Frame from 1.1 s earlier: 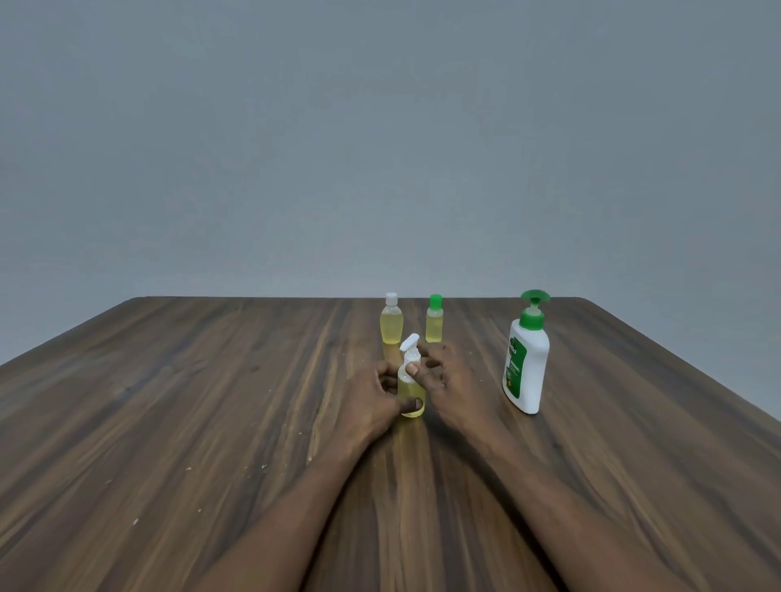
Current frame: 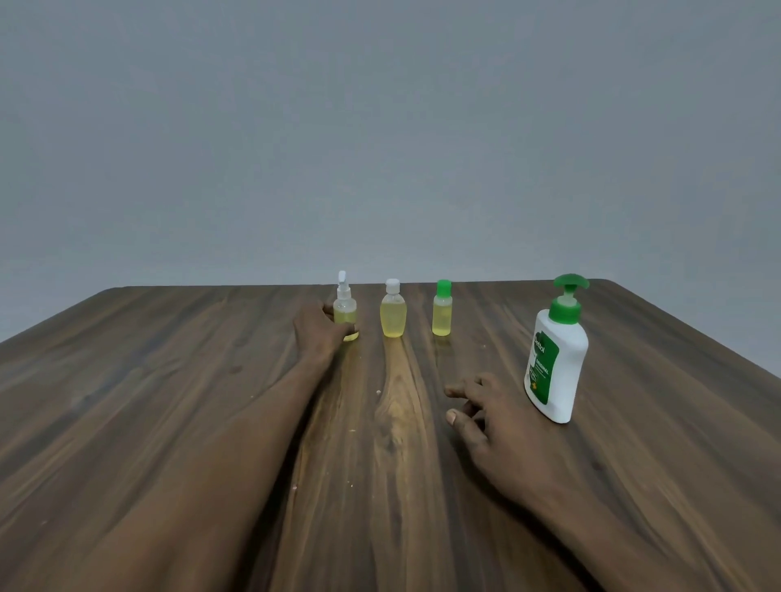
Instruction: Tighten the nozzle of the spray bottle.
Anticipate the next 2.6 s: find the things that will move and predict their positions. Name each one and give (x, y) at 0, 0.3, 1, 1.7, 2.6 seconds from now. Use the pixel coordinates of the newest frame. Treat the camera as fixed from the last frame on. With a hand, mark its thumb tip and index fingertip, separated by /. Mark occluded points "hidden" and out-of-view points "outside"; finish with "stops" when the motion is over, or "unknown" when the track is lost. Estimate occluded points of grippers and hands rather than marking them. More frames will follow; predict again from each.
white and green soap pump bottle: (556, 360) (556, 360) (556, 360) (556, 352) (499, 296)
left hand: (358, 331)/(345, 321) (356, 332)/(343, 320) (339, 334)/(329, 323) (357, 443)/(368, 434) (373, 441)/(380, 438)
right hand: (449, 404)/(443, 382) (448, 406)/(441, 382) (466, 391)/(470, 368) (530, 371)/(559, 359) (490, 311)/(499, 297)

